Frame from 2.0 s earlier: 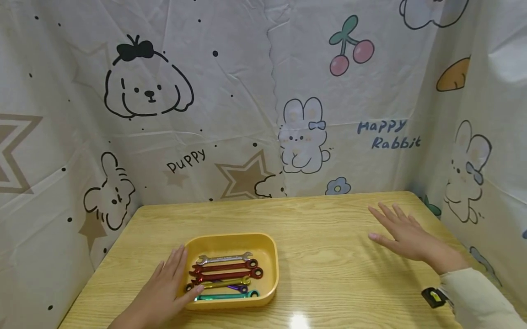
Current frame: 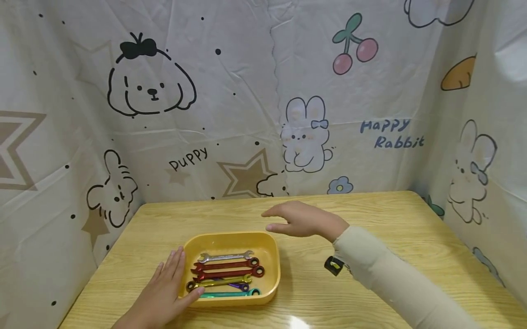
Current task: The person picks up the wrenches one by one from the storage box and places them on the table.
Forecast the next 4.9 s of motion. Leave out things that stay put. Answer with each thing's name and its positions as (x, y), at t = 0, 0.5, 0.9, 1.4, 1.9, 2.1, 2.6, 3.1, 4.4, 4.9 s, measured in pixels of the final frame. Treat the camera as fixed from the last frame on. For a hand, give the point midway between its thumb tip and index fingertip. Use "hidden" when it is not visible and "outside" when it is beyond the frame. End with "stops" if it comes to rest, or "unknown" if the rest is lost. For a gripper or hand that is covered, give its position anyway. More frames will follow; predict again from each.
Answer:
right hand: (263, 221) (231, 232) (217, 240) (214, 254) (216, 261) (221, 260) (227, 259) (233, 252) (229, 259) (227, 258)

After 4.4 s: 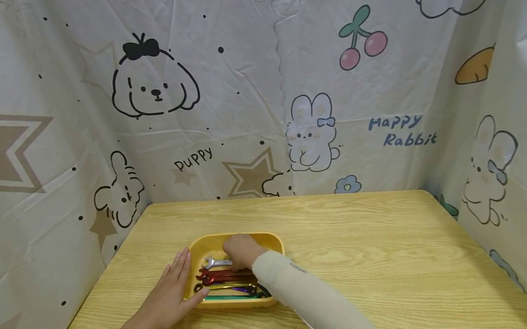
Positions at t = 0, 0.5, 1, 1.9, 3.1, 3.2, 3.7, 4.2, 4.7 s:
silver open-ended wrench: (231, 262) (230, 259) (225, 251) (248, 227) (309, 246) (308, 247) (306, 253) stops
right hand: (234, 260) (233, 259) (226, 252) (248, 228) (306, 242) (305, 242) (304, 248) stops

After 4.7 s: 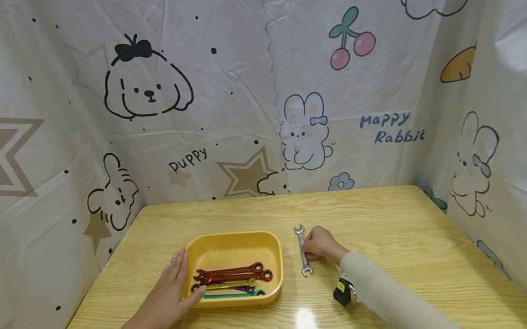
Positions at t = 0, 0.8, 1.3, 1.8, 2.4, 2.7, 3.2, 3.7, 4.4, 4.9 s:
right hand: (303, 247) (303, 247) (303, 246) (282, 227) (229, 231) (223, 239) (224, 254) (229, 260) (232, 269) (232, 269)

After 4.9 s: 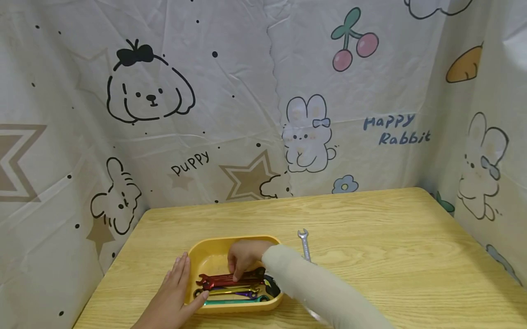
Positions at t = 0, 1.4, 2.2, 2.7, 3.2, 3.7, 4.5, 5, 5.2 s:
red ratchet wrench: (231, 276) (231, 269) (229, 251) (256, 231) (304, 229) (322, 248) (321, 255) stops
right hand: (235, 274) (235, 269) (233, 251) (257, 229) (301, 226) (319, 245) (320, 250) stops

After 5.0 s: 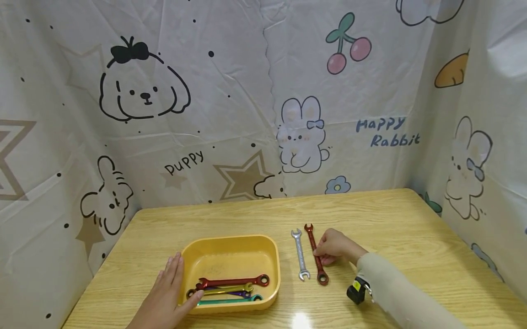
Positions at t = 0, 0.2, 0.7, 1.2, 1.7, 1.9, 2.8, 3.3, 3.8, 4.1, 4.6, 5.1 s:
right hand: (314, 251) (314, 252) (315, 252) (316, 253) (311, 243) (301, 235) (238, 234) (223, 248) (222, 262) (223, 269) (232, 278) (233, 279)

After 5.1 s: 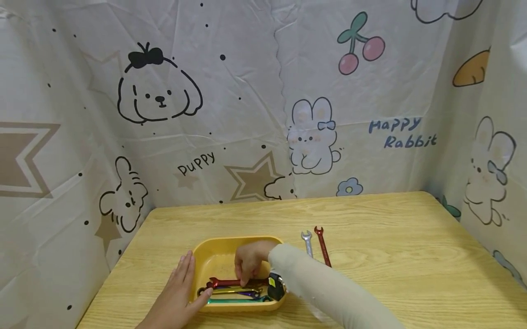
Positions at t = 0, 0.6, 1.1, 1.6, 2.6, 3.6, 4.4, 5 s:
red ratchet wrench: (243, 282) (243, 283) (243, 282) (243, 281) (240, 271) (240, 247) (315, 232) (341, 251)
right hand: (242, 279) (237, 275) (239, 279) (243, 278) (235, 266) (235, 239) (308, 222) (333, 240)

